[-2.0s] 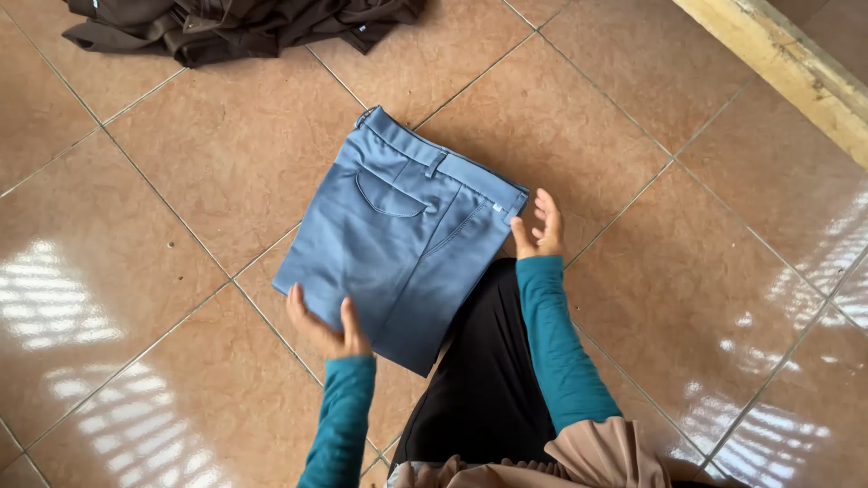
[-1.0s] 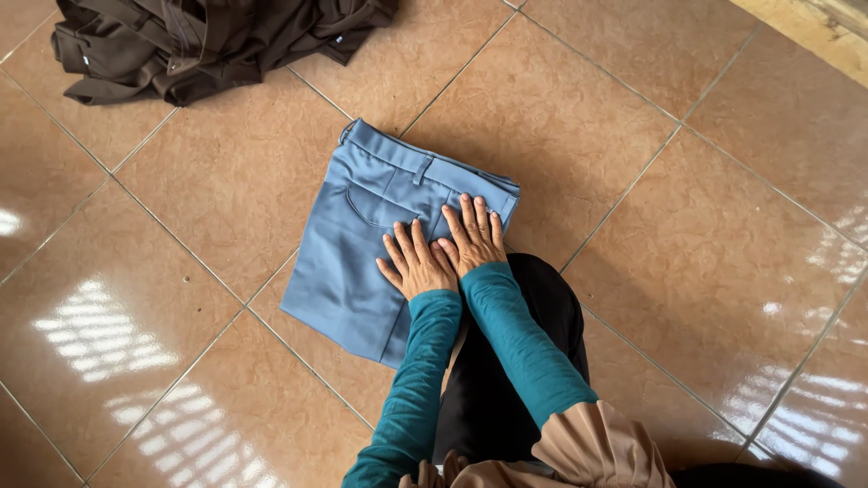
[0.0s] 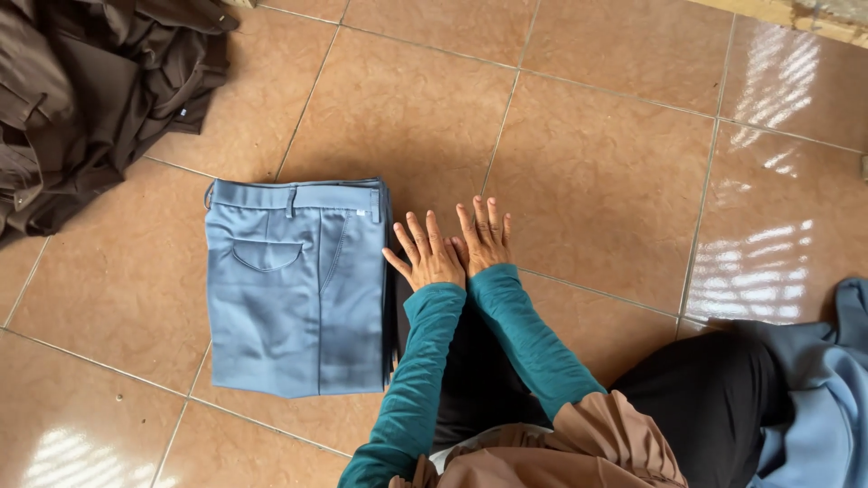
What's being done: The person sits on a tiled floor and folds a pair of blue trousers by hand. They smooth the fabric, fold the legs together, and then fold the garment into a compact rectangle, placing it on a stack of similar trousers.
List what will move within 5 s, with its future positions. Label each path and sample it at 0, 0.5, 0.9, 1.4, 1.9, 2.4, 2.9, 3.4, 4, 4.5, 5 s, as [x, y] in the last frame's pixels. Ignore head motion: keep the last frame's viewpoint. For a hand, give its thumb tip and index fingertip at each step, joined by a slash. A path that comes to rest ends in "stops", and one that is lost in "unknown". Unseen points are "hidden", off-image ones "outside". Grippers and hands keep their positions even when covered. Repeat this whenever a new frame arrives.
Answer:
blue trousers: [821, 420] [821, 420] [821, 420] [821, 420] [821, 420] [774, 398] [834, 394] outside [807, 315] [752, 278] [773, 261]
left hand: [448, 242]/[428, 212] [527, 253]/[516, 222] [712, 329]/[731, 300] [856, 444]/outside [834, 456]/outside [776, 350]/[795, 345] [861, 319]/outside [821, 375]/[834, 369] [761, 295]/[716, 289] [684, 247]/[656, 219] [708, 237]/[691, 228]
right hand: [455, 240]/[458, 206] [530, 253]/[545, 221] [706, 333]/[741, 319] [827, 437]/[863, 437] outside outside [860, 462]/[864, 463] outside [864, 366]/outside [816, 326]/[831, 337] [804, 246]/[840, 229]

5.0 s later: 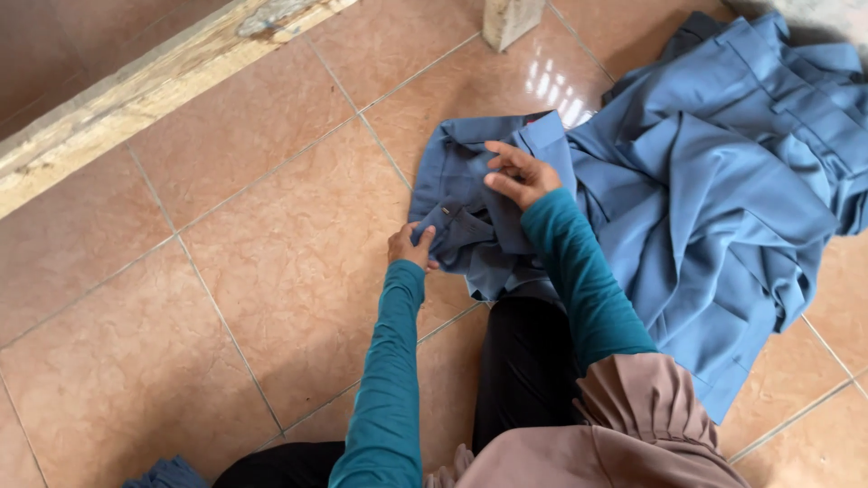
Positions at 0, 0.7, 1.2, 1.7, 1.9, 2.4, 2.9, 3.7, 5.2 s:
blue trousers: [488, 203] [485, 199] [402, 217] [347, 269] [315, 312] [310, 304] [276, 355] [287, 343] [320, 323]
left hand: [432, 227]/[422, 224] [382, 226]/[384, 231] [242, 302]/[259, 310] [232, 335]/[228, 339] [162, 411]/[159, 433] [318, 346]/[332, 360] [117, 440]/[151, 407] [312, 364]/[288, 348] [291, 275]/[287, 282]
right hand: [487, 181]/[493, 146] [552, 137]/[573, 121] [368, 258]/[363, 238] [368, 350]/[350, 322] [338, 393]/[309, 368] [358, 384]/[327, 352] [428, 373]/[393, 336] [440, 312]/[455, 288] [487, 249]/[494, 240]

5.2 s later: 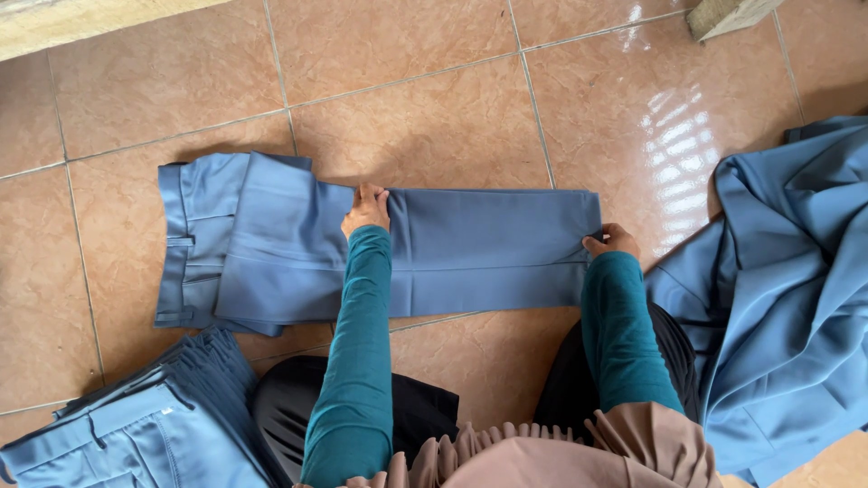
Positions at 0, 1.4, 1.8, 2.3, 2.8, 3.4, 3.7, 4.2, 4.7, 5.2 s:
blue trousers: [400, 251] [437, 244] [408, 241] [404, 240] [404, 240] [404, 240] [404, 233] [459, 317] [438, 272] [450, 279]
left hand: [386, 192]/[378, 197] [595, 260]/[593, 240] [415, 224]/[407, 238] [466, 246]/[464, 218] [474, 239]/[462, 212] [452, 283]/[432, 254] [468, 328]/[423, 285] [513, 354]/[499, 308] [521, 343]/[512, 341] [501, 346]/[513, 342]
right hand: [591, 239]/[599, 233] [665, 199]/[684, 151] [457, 231]/[467, 206] [451, 245]/[454, 213] [518, 220]/[541, 186] [570, 236]/[596, 211] [564, 249]/[588, 233] [637, 315]/[650, 266] [429, 318]/[446, 281] [496, 300]/[488, 266]

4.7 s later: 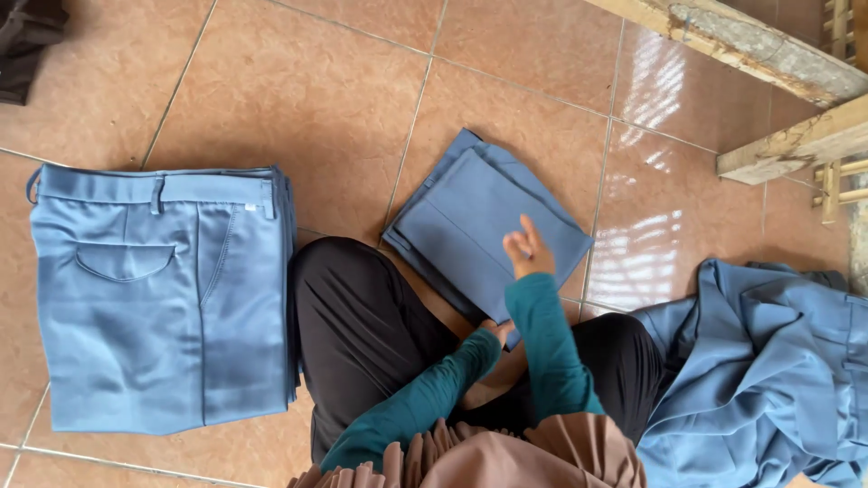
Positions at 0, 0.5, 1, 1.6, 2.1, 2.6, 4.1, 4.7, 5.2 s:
blue trousers: [486, 230] [506, 232] [507, 223] [507, 223] [507, 223] [507, 223] [471, 236] [508, 218] [497, 245]
left hand: [519, 320]/[504, 322] [516, 305]/[527, 307] [461, 232]/[453, 206] [462, 230]/[459, 201] [469, 223]/[467, 198] [465, 222]/[464, 196] [449, 239]/[436, 230] [503, 288]/[468, 308] [484, 298]/[457, 287]
right hand: [504, 237]/[523, 220] [527, 269]/[532, 240] [497, 253]/[506, 231] [461, 222]/[464, 200] [537, 200]/[565, 185] [535, 259]/[558, 244] [503, 300]/[497, 265] [504, 270]/[506, 281] [553, 258]/[544, 268]

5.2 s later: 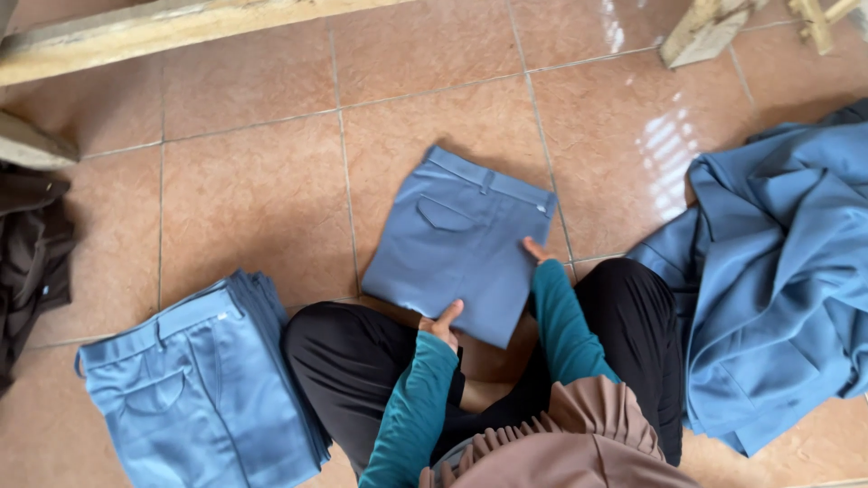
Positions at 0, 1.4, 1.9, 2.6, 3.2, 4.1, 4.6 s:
blue trousers: [461, 247] [215, 420] [206, 418] [190, 411] stops
left hand: [459, 304]/[438, 302] [264, 482]/outside outside [209, 408]/[177, 407] [213, 406]/[176, 408] [330, 326]/[301, 301] [431, 282]/[413, 251]
right hand: [521, 234]/[528, 244] [248, 339]/[255, 304] [234, 330]/[235, 284] [214, 399]/[186, 375] [210, 400]/[186, 373] [347, 314]/[333, 282] [435, 277]/[440, 246]

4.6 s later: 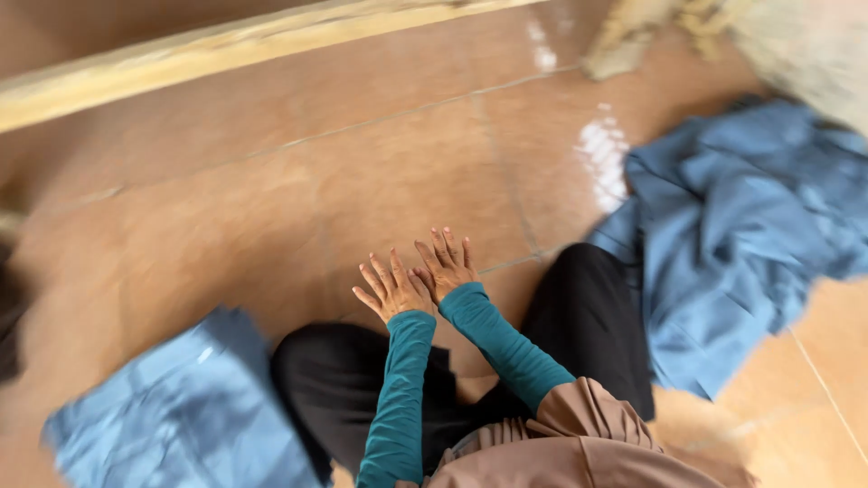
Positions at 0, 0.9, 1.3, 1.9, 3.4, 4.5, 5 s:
blue trousers: [719, 224] [719, 224] [673, 230] [619, 184] [496, 221] [457, 220] [405, 231]
left hand: [412, 275]/[392, 250] [699, 272]/[710, 255] [683, 271]/[688, 261] [589, 155]/[552, 181] [351, 228]/[359, 225] [452, 242]/[461, 263] [300, 253]/[299, 269]
right hand: [415, 270]/[416, 242] [746, 259]/[751, 248] [782, 222]/[798, 236] [573, 203]/[570, 183] [621, 276]/[614, 255] [489, 238]/[491, 231] [429, 260]/[421, 252]

